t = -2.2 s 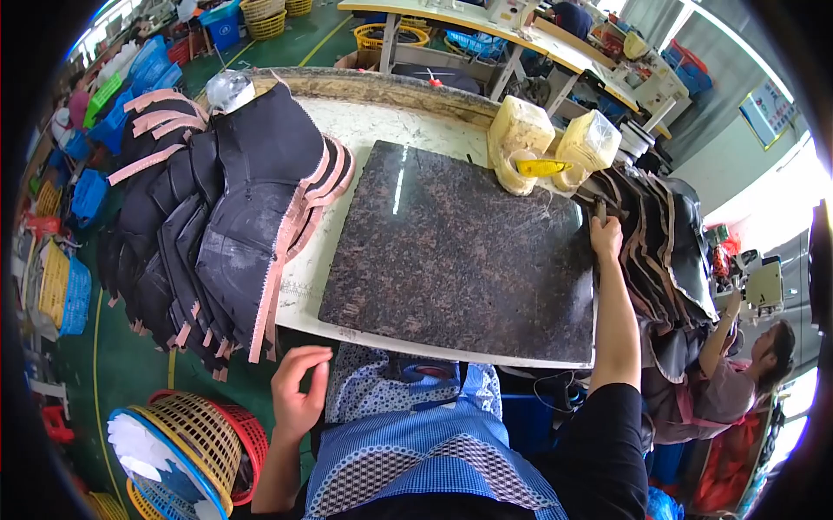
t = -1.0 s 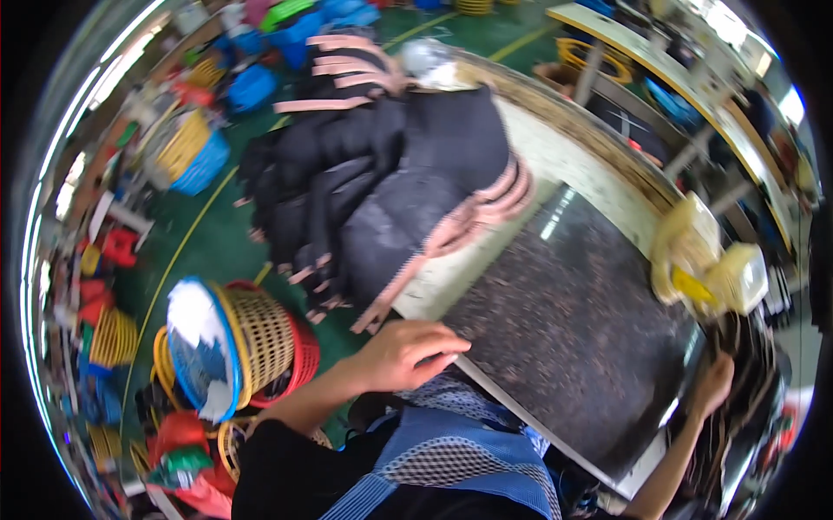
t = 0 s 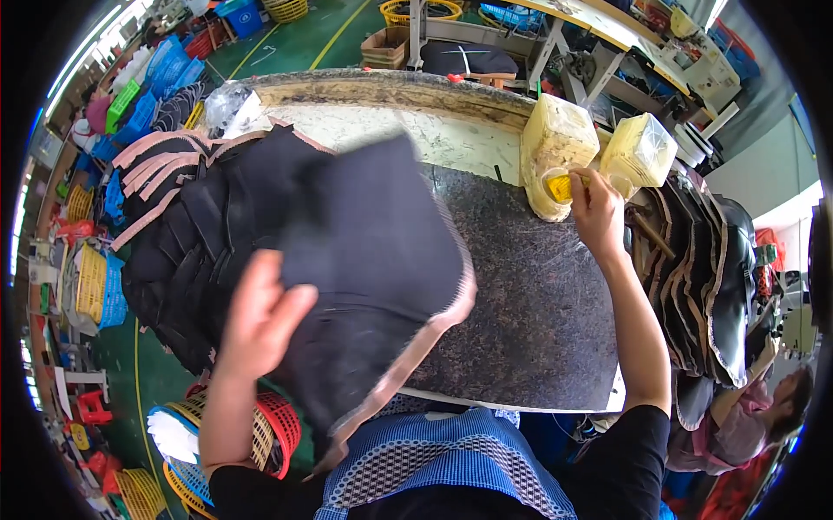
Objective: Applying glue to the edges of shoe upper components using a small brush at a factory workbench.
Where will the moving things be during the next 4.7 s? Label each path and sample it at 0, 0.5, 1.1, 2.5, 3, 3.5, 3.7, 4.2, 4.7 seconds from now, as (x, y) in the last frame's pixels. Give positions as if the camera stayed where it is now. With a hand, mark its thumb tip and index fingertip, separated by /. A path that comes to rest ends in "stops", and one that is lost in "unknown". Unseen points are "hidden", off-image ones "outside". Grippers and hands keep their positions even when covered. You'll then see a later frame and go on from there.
yellow glue brush: (564, 187) (485, 239) (478, 265) (453, 227) (418, 242) (413, 228) (422, 215) (390, 255) (410, 329)
black shoe upper with pink trim: (371, 292) (410, 307) (412, 304) (414, 304) (408, 315) (408, 315) (413, 309) (401, 318) (411, 301)
left hand: (309, 289)/(305, 264) (372, 313)/(364, 310) (365, 327)/(371, 312) (379, 278)/(373, 267) (375, 279)/(370, 240) (374, 260)/(373, 235) (374, 259)/(371, 231) (363, 258)/(374, 233) (384, 270)/(390, 233)
right hand: (576, 176)/(576, 173) (498, 219)/(497, 220) (483, 253)/(491, 253) (466, 209)/(466, 222) (437, 216)/(434, 231) (435, 197)/(421, 202) (449, 188)/(435, 194) (400, 246)/(394, 244) (417, 319)/(411, 319)

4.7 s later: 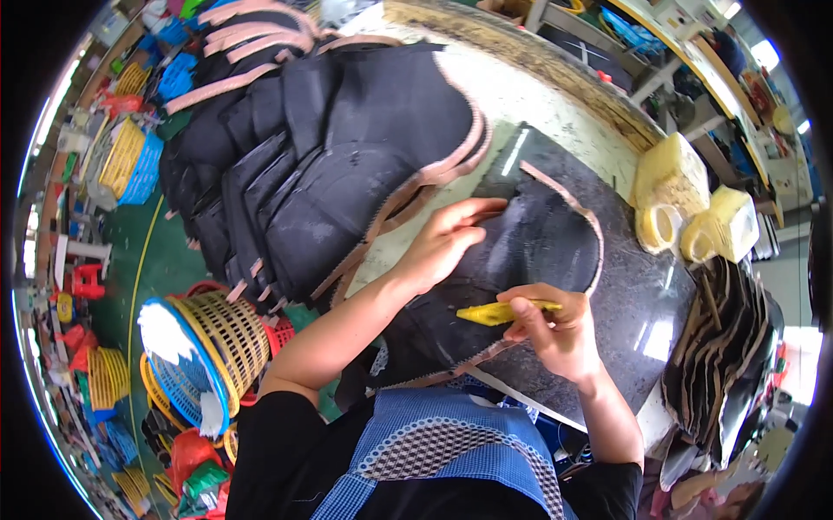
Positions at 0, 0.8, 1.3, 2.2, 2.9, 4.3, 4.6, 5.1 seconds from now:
yellow glue brush: (501, 311) (692, 242) (498, 265) (555, 263) (530, 259) (684, 234) (681, 227) (699, 284)
black shoe upper with pink trim: (492, 277) (514, 214) (508, 212) (509, 219) (513, 209) (356, 21) stops
black shoe upper with pink trim: (364, 156) (364, 156) (364, 156) (364, 156) (364, 156) (364, 156) (360, 157) (473, 268)
left hand: (487, 238)/(503, 202) (439, 292)/(426, 248) (426, 293)/(428, 272) (426, 289)/(422, 276) (442, 292)/(446, 278) (328, 153)/(305, 125) (328, 159)/(315, 150) (441, 263)/(428, 247)
right hand: (516, 304)/(506, 301) (715, 239)/(705, 235) (516, 244)/(502, 249) (559, 250)/(561, 247) (568, 233)/(545, 239) (702, 231)/(696, 223) (706, 225)/(694, 220) (725, 281)/(712, 278)

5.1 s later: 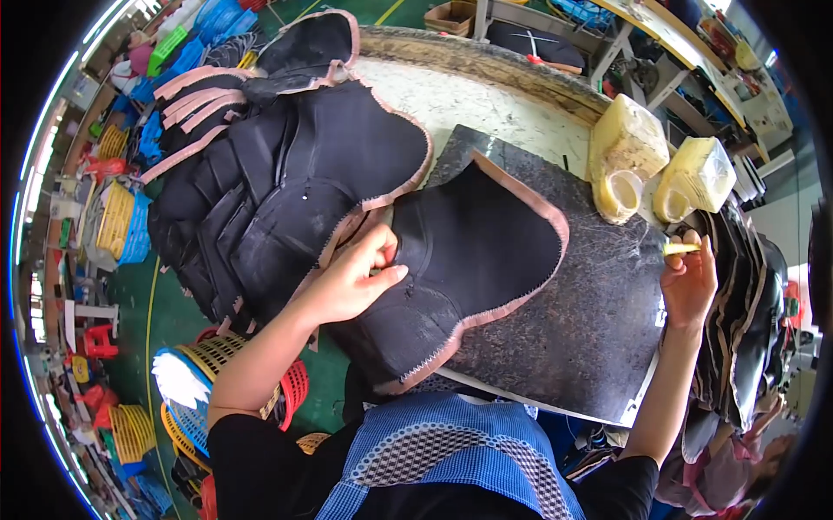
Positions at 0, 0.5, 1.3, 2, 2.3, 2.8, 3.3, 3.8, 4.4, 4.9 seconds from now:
yellow glue brush: (679, 248) (515, 196) (570, 304) (613, 224) (504, 244) (518, 236) (483, 225) (466, 266) (635, 195) (498, 230)
black shoe upper with pink trim: (442, 273) (469, 283) (475, 287) (466, 288) (466, 294) (471, 293) (460, 298) (452, 284) (487, 232) (482, 249)
left hand: (401, 272)/(387, 260) (420, 296)/(424, 283) (426, 304)/(423, 292) (426, 246)/(416, 250) (432, 249)/(435, 238) (433, 248)/(436, 230) (439, 251)/(435, 218) (429, 222)/(439, 195) (418, 250)/(407, 211) (415, 310)/(410, 282)
right hand: (709, 239)/(692, 239) (522, 189)/(528, 195) (586, 287)/(588, 293) (635, 201)/(617, 207) (520, 226)/(511, 234) (522, 247)/(525, 253) (525, 195)/(502, 196) (484, 263)/(478, 263) (652, 182)/(646, 181) (509, 219)/(498, 223)

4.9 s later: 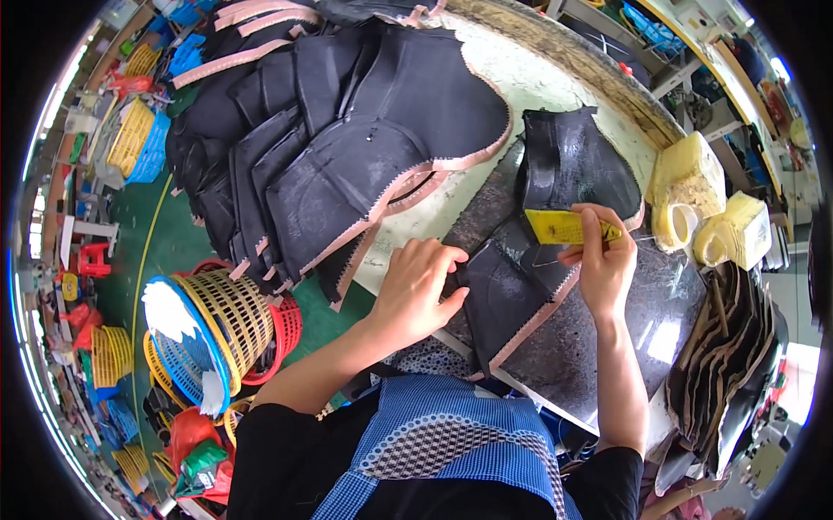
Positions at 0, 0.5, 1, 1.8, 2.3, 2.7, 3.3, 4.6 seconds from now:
yellow glue brush: (566, 227) (567, 278) (526, 292) (649, 274) (677, 348) (676, 334) (677, 343) (695, 237)
black shoe upper with pink trim: (540, 240) (545, 230) (549, 229) (537, 212) outside (423, 1) (475, 44) (475, 44)
black shoe upper with pink trim: (384, 130) (384, 130) (384, 130) (384, 130) (384, 130) (384, 130) (384, 130) (381, 163)
left hand: (457, 289)/(461, 258) (459, 289)/(450, 271) (467, 285)/(464, 272) (500, 216)/(489, 210) unknown
right hand: (581, 220)/(566, 220) (568, 265)/(578, 266) (546, 303)/(551, 291) (677, 277)/(663, 265) (692, 363)/(690, 346) (694, 346)/(690, 332) (687, 358)/(686, 339) (713, 239)/(700, 237)

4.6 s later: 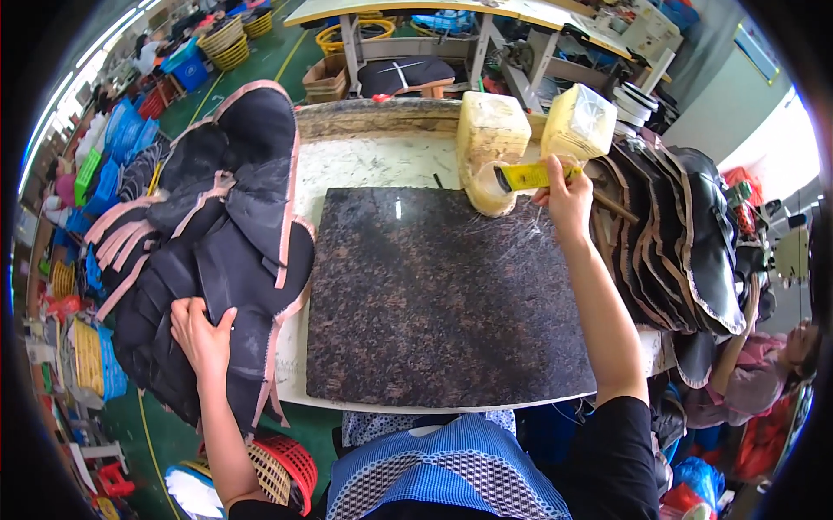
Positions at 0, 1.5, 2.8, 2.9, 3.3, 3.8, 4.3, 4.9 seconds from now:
yellow glue brush: (531, 175) (452, 304) (512, 176) (532, 172) (406, 269) (395, 311) (372, 284) (513, 176)
black shoe upper with pink trim: (250, 305) (393, 340) (384, 331) (389, 336) (382, 341) (379, 344) (380, 343) (370, 295)
left hand: (228, 315)/(204, 308) (366, 354)/(356, 338) (345, 293)/(335, 285) (349, 292)/(343, 290) (351, 294)/(349, 300) (348, 297)/(345, 279) (347, 293)/(345, 271) (317, 277)/(302, 251)
right hand: (548, 162)/(538, 171) (450, 301)/(460, 302) (521, 154)/(518, 160) (545, 155)/(535, 162) (409, 266)/(415, 277) (401, 276)/(399, 287) (381, 280)/(376, 281) (520, 160)/(520, 164)

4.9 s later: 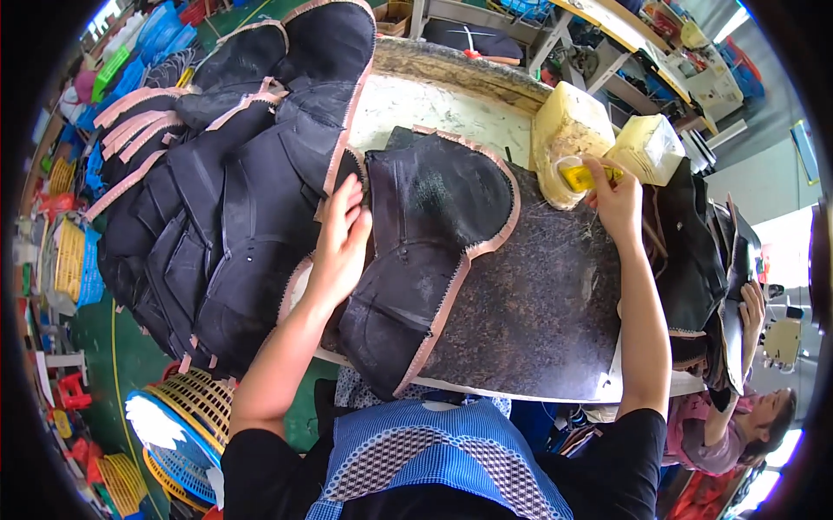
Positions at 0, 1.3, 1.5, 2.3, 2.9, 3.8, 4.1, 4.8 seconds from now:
yellow glue brush: (586, 175) (455, 299) (414, 338) (596, 264) (613, 263) (597, 178) (592, 206) (594, 201)
black shoe upper with pink trim: (419, 250) (421, 252) (425, 253) (425, 242) (402, 47) (391, 98) stops
black shoe upper with pink trim: (267, 247) (267, 247) (267, 247) (267, 247) (267, 247) (273, 256) (272, 239) (450, 264)
left hand: (366, 215)/(353, 182) (358, 352)/(348, 333) (356, 348)/(352, 334) (388, 173)/(382, 185) (342, 76)/(336, 90) (252, 207)/(234, 177) (210, 225)/(195, 192) (568, 136)/(565, 95)
right hand: (599, 163)/(594, 166) (448, 292)/(454, 291) (431, 343)/(430, 334) (627, 261)/(609, 250) (637, 264)/(625, 252) (615, 164)/(605, 167) (615, 203)/(601, 201) (622, 206)/(604, 201)

